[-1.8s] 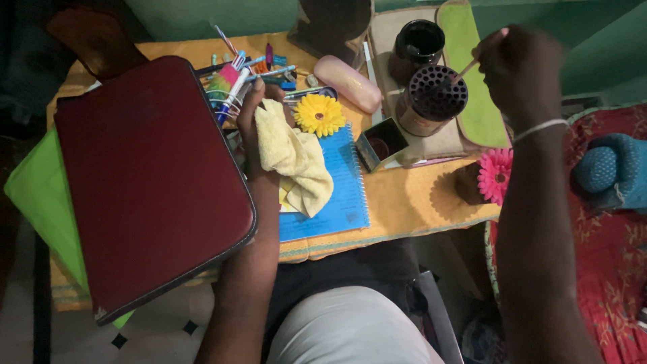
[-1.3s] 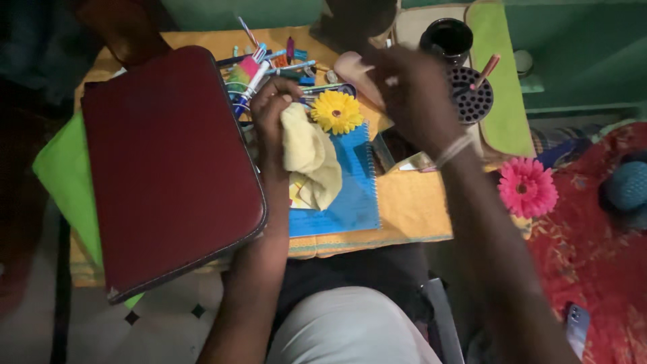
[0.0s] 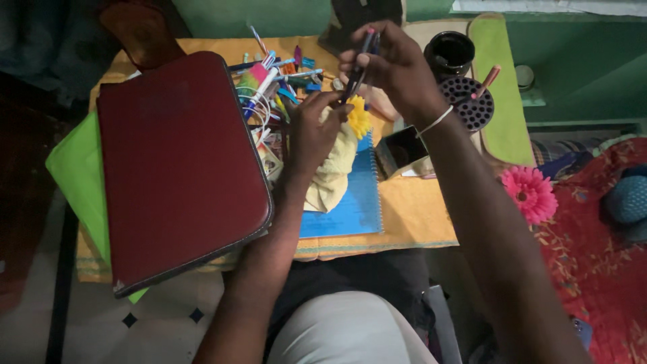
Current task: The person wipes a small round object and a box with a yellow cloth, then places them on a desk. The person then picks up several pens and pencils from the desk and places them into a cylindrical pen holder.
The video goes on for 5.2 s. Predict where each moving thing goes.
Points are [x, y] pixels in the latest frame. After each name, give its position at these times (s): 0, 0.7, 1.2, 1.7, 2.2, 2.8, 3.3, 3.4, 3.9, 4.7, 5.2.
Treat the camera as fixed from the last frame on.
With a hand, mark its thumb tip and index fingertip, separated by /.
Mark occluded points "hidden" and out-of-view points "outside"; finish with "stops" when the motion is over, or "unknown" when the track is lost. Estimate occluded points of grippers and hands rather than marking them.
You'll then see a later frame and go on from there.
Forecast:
clear slim pen: [356, 67] [398, 72] [455, 81] [464, 76] [462, 81] [459, 85] [445, 89] stops
dark pen with pink tip: [360, 63] [342, 72] [343, 72] [345, 74] [345, 75] [345, 75] [345, 77] [347, 78] [358, 98] [487, 48] [487, 51]
left hand: [350, 108]/[345, 96] [349, 106]/[344, 105] [351, 104]/[346, 104] [353, 106]/[348, 105] [354, 106]/[347, 107] [354, 107]/[348, 107] [353, 107]/[348, 107] [353, 108]/[348, 106] [361, 121]/[361, 109] [350, 106]/[346, 107] [369, 136]/[366, 133]
right hand: [360, 58]/[360, 37] [393, 37]/[380, 39] [459, 53]/[462, 43] [470, 52]/[472, 45] [476, 53]/[478, 47] [475, 61]/[468, 47] [454, 77]/[463, 40] [457, 60]/[479, 18] [371, 92]/[367, 80] [487, 49]/[513, 19] [493, 49]/[510, 22]

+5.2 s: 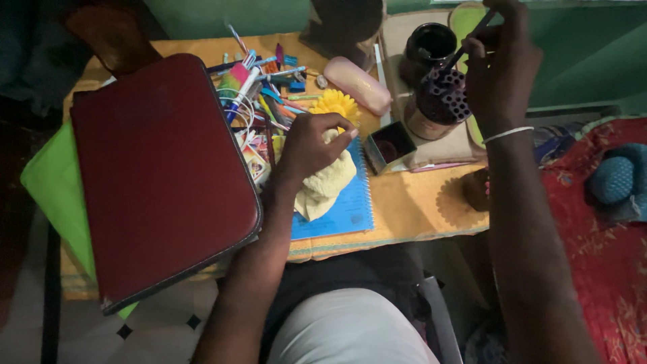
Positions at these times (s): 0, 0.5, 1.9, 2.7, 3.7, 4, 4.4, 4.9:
dark pen with pink tip: [467, 42] [468, 43] [447, 66] stops
orange pen: hidden hidden hidden [299, 42] [381, 19] [395, 30] [519, 47] [500, 60]
brownish pink pen: hidden hidden hidden hidden [368, 23] [381, 37] [416, 58] [428, 66]
light blue pen: hidden hidden hidden [298, 56] [364, 15] [377, 36] [417, 45] [431, 55]
clear pen with green cap: hidden hidden hidden hidden [356, 37] [371, 52] [405, 60] [418, 75]
left hand: [354, 134]/[351, 131] [349, 128]/[346, 125] [265, 108]/[258, 73] [275, 92]/[266, 66] [358, 73]/[359, 68] [380, 76]/[366, 41] [414, 80]/[414, 77] [428, 91]/[425, 83]
right hand: [472, 41]/[488, 13] [473, 38]/[490, 12] [295, 124]/[302, 101] [303, 79]/[304, 63] [358, 36]/[343, 26] [373, 54]/[358, 47] [518, 56]/[524, 35] [505, 58]/[538, 18]

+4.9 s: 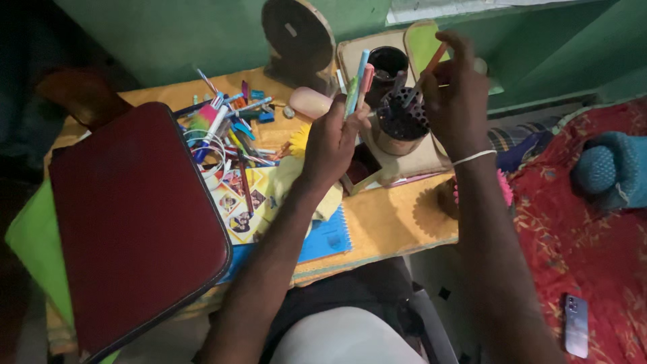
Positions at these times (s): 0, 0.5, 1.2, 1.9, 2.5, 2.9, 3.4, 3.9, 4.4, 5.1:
orange pen: [427, 73] [422, 66] [396, 92] stops
brownish pink pen: [365, 86] [360, 87] [414, 98] [421, 101] [416, 104] [411, 104] stops
light blue pen: [359, 78] [352, 80] [405, 94] [377, 92] [381, 93] [399, 110] [448, 92] [423, 100] hidden hidden
clear pen with green cap: [351, 97] [344, 98] [388, 105] [366, 106] [371, 108] [389, 117] [378, 112] [374, 113] [379, 123] [443, 90]
left hand: [361, 111]/[360, 103] [355, 113]/[353, 109] [380, 125]/[379, 106] [379, 117]/[381, 115] [384, 122]/[383, 119] [385, 133]/[388, 116] [387, 125]/[386, 124] [387, 125]/[385, 123] [391, 128]/[389, 120] [385, 122]/[383, 121]
right hand: [430, 71]/[446, 32] [417, 78]/[426, 45] [419, 88]/[422, 74] [447, 73]/[457, 63] [439, 82]/[446, 77] [411, 109]/[423, 88] [471, 71]/[481, 56] [438, 81]/[445, 67] [398, 118]/[395, 101] [490, 80]/[483, 71]

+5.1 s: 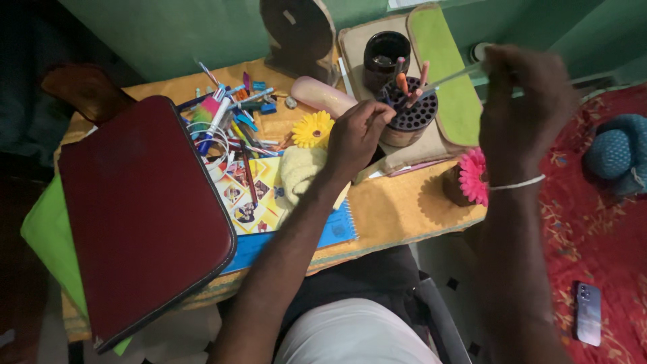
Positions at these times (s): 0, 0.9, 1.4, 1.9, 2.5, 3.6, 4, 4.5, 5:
clear pen with green cap: [450, 77] [358, 113] hidden hidden hidden hidden hidden hidden hidden
small pink eraser: hidden hidden hidden hidden hidden [290, 117] [290, 117] [296, 110] [301, 104]
left hand: [389, 112]/[388, 111] [327, 94]/[351, 62] [335, 105]/[345, 84] [315, 135]/[315, 124] [267, 142]/[256, 125] [284, 136]/[271, 115] [277, 129]/[278, 125] [270, 128]/[272, 122] [275, 132]/[275, 126]
right hand: [499, 66]/[491, 57] [368, 133]/[367, 110] [403, 118]/[396, 100] [374, 140]/[367, 122] [358, 155]/[350, 141] [316, 132]/[310, 127] [294, 108]/[290, 108] [290, 112]/[291, 109] [292, 88]/[295, 88]

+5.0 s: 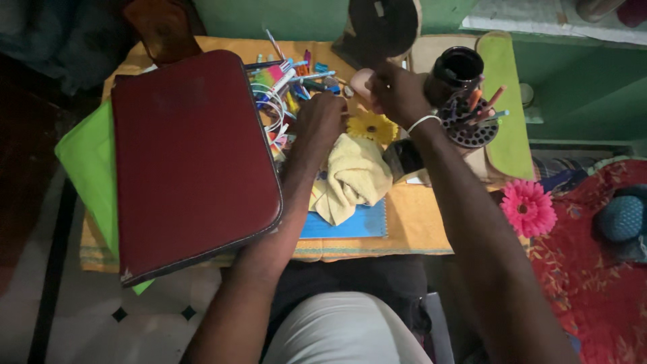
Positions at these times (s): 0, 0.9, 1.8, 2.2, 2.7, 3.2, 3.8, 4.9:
small pink eraser: [374, 99] hidden [392, 91] stops
small grey eraser: [348, 91] [348, 91] [348, 91] [348, 91] [348, 91] [348, 91] [348, 91] [330, 90]
left hand: [340, 118]/[342, 113] [372, 101]/[352, 52] [341, 120]/[330, 96] [333, 112]/[333, 108] [290, 63]/[312, 58] [305, 69]/[306, 62] [321, 79]/[321, 72] [325, 92]/[318, 81]
right hand: [373, 81]/[374, 81] [369, 91]/[364, 89] [418, 123]/[415, 122] [375, 106]/[374, 105] [332, 91]/[335, 85] [328, 86]/[329, 76] [359, 79]/[354, 75] [349, 98]/[346, 96]

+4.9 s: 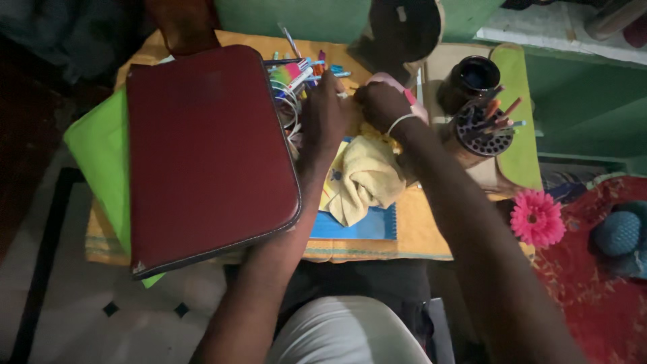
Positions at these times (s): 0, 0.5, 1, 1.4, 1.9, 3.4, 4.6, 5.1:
small grey eraser: [345, 95] [367, 94] hidden hidden hidden hidden hidden hidden
yellow artificial flower: [378, 133] [378, 133] [378, 133] [395, 132] [375, 91] [368, 98] [433, 133] [559, 81]
small round purple object: hidden hidden hidden hidden [392, 130] [441, 138] hidden hidden
left hand: [342, 96]/[336, 85] [369, 99]/[364, 86] [389, 118]/[391, 79] [389, 132]/[394, 109] [362, 94]/[365, 83] [365, 100]/[354, 91] [374, 134]/[385, 131] [373, 133]/[372, 133]
right hand: [362, 104]/[359, 102] [382, 96]/[385, 94] [399, 124]/[395, 99] [430, 137]/[420, 138] [422, 121]/[417, 120] [437, 134]/[435, 128] [461, 126]/[456, 113] [590, 96]/[595, 91]

